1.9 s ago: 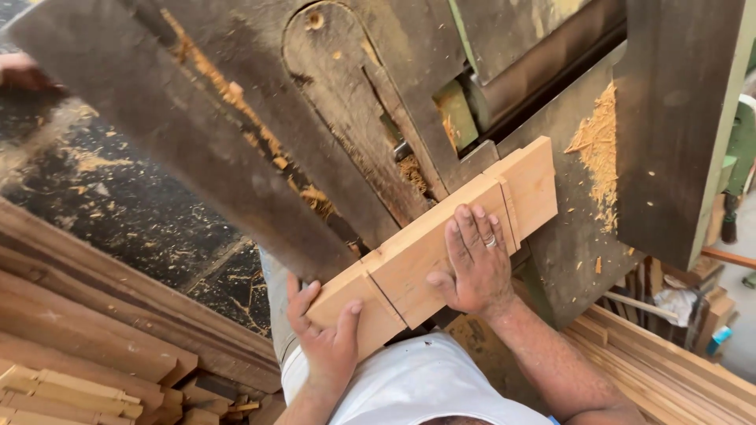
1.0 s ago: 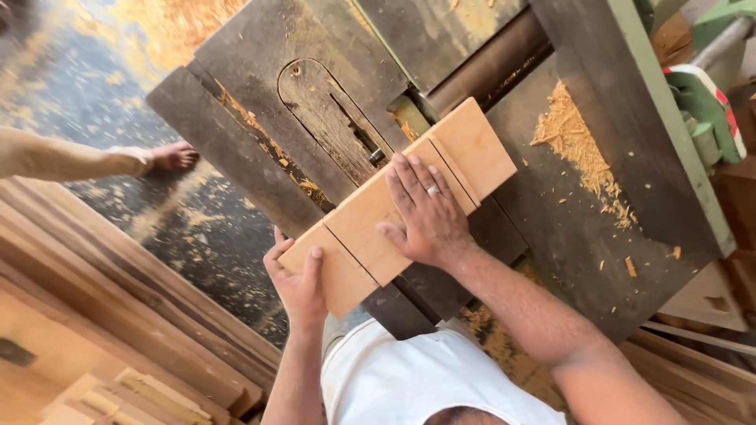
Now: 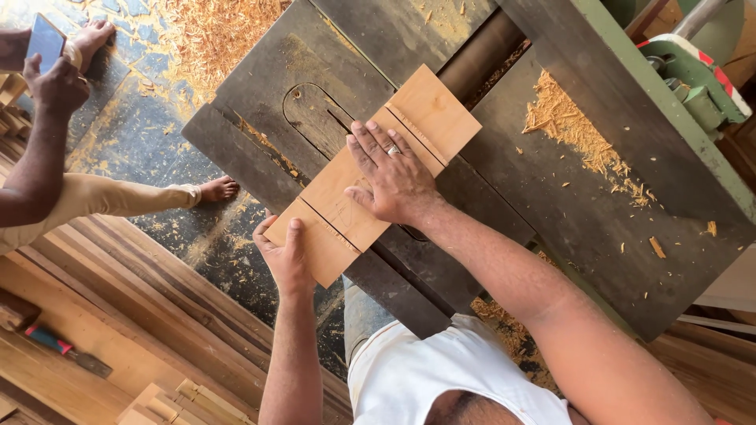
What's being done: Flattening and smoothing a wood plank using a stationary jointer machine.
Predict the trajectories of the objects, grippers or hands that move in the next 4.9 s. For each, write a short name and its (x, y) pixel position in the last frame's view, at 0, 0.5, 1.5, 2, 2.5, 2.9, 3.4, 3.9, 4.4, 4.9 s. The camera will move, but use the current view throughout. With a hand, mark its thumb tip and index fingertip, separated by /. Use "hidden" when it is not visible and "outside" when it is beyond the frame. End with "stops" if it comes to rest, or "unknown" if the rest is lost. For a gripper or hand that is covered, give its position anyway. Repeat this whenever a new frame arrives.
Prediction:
light wooden plank with notched ends: (373, 178) (363, 160) (356, 294) (363, 319) (405, 295) (399, 291) (395, 290) (398, 291) (396, 289) (392, 287)
left hand: (293, 223)/(274, 219) (281, 206)/(263, 204) (282, 363)/(261, 344) (300, 386)/(285, 366) (337, 322)/(321, 316) (338, 319)/(321, 313) (332, 322)/(318, 316) stops
right hand: (348, 191)/(354, 135) (337, 173)/(341, 114) (368, 318)/(358, 292) (383, 339)/(374, 314) (393, 304)/(386, 264) (392, 296)/(388, 259) stops

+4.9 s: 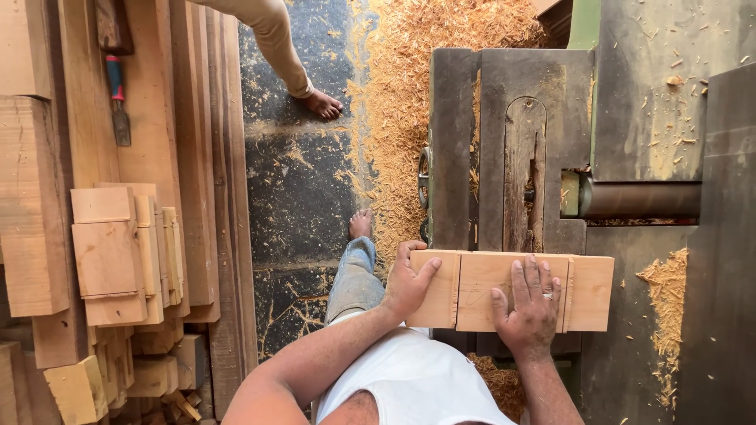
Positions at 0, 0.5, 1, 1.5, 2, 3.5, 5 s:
light wooden plank with notched ends: (509, 290) (495, 287) (500, 284) (505, 260) (512, 240) (512, 231) (527, 201)
left hand: (437, 262)/(422, 246) (428, 258)/(415, 243) (428, 265)/(410, 244) (429, 245)/(414, 221) (444, 226)/(434, 198) (445, 195)/(431, 176) (452, 165)/(435, 147)
right hand: (496, 289)/(518, 264) (487, 288)/(510, 263) (486, 281)/(513, 260) (494, 262)/(536, 242) (496, 252)/(537, 232) (503, 226)/(543, 204) (517, 194)/(558, 166)

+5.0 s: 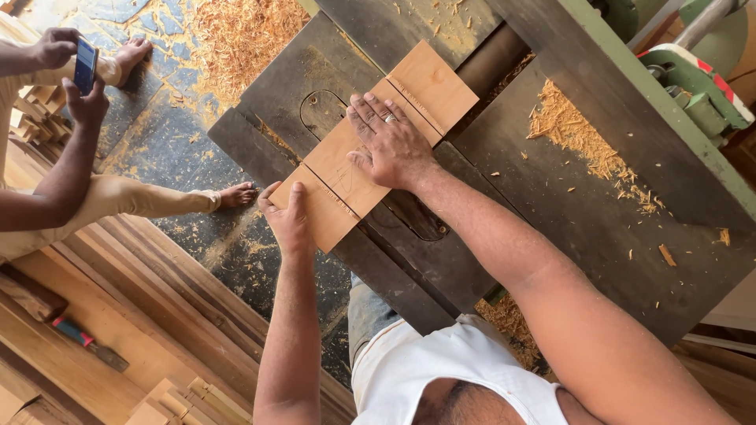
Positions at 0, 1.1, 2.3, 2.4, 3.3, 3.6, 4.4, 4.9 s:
light wooden plank with notched ends: (373, 148) (322, 226) (323, 350) (321, 350) (277, 302) (306, 386) (405, 270) (396, 238)
left hand: (294, 186)/(277, 185) (283, 296)/(277, 287) (285, 417)/(265, 406) (282, 421)/(261, 410) (308, 415)/(309, 382) outside/(215, 402) (322, 301)/(295, 290) (317, 271)/(295, 264)
right hand: (351, 155)/(352, 105) (303, 244)/(279, 207) (377, 295)/(378, 270) (377, 294)/(384, 268) (323, 361)/(329, 307) (387, 389)/(357, 331) (414, 266)/(414, 227) (393, 235)/(399, 190)

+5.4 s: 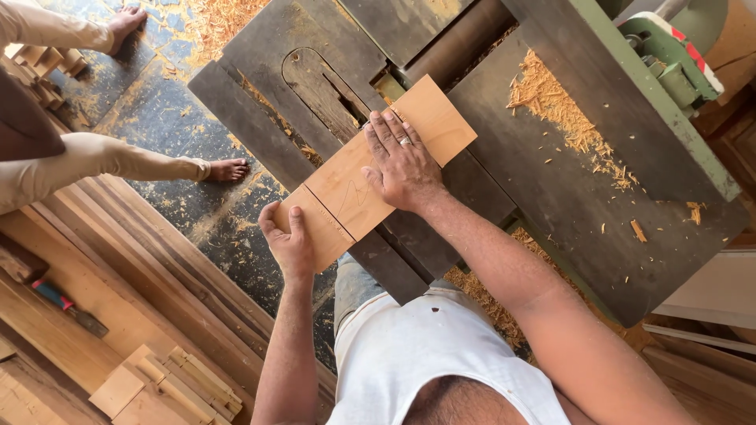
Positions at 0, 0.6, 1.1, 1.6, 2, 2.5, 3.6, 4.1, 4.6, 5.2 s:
light wooden plank with notched ends: (373, 176) (359, 164) (347, 148) (341, 140) (338, 137) (336, 133) (320, 193) (313, 292) (364, 278) (408, 226)
left hand: (295, 208)/(277, 203) (280, 195)/(263, 190) (270, 182)/(251, 177) (262, 172)/(242, 168) (258, 169)/(238, 165) (258, 167)/(239, 162) (253, 251)/(247, 240) (244, 356)/(233, 356) (286, 317)/(267, 301) (308, 244)/(319, 246)
right hand: (366, 169)/(371, 122) (348, 154)/(354, 107) (336, 139)/(341, 92) (327, 131)/(329, 84) (325, 129)/(326, 82) (323, 125)/(324, 79) (313, 188)/(305, 145) (400, 237)/(411, 196) (446, 227)/(451, 206) (411, 228)/(417, 194)

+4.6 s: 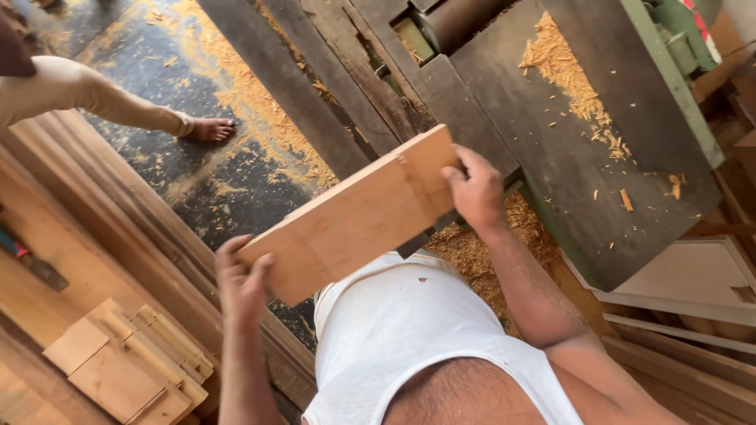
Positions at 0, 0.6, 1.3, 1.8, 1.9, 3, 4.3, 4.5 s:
light wooden plank with notched ends: (354, 217) (403, 166) (389, 133) (395, 134) (398, 144) (395, 130) (373, 95) (370, 93)
left hand: (269, 255)/(249, 238) (290, 191)/(302, 196) (333, 154)/(343, 161) (287, 176)/(302, 176) (295, 184)/(296, 171) (324, 161)/(297, 158) (297, 128)/(270, 125) (293, 124)/(266, 121)
right hand: (441, 170)/(448, 149) (406, 168)/(415, 133) (393, 144)/(408, 113) (396, 146)/(405, 105) (397, 148)/(404, 106) (384, 133)/(398, 82) (362, 95)/(373, 40) (358, 92)/(369, 37)

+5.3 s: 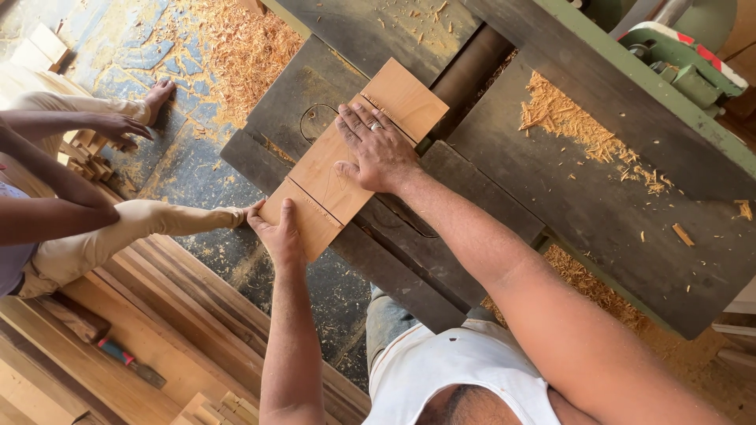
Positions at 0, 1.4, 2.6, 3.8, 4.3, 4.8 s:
light wooden plank with notched ends: (353, 162) (312, 289) (374, 236) (362, 205) (379, 209) (378, 195)
left hand: (286, 201)/(262, 200) (254, 356)/(245, 354) (325, 276)/(300, 266) (315, 247)/(289, 238) (316, 238)/(298, 233) (307, 230)/(291, 227)
right hand: (336, 166)/(341, 115) (389, 232)/(390, 199) (391, 235)/(395, 200) (372, 214)/(377, 181) (364, 214)/(367, 173) (359, 205)/(361, 161)

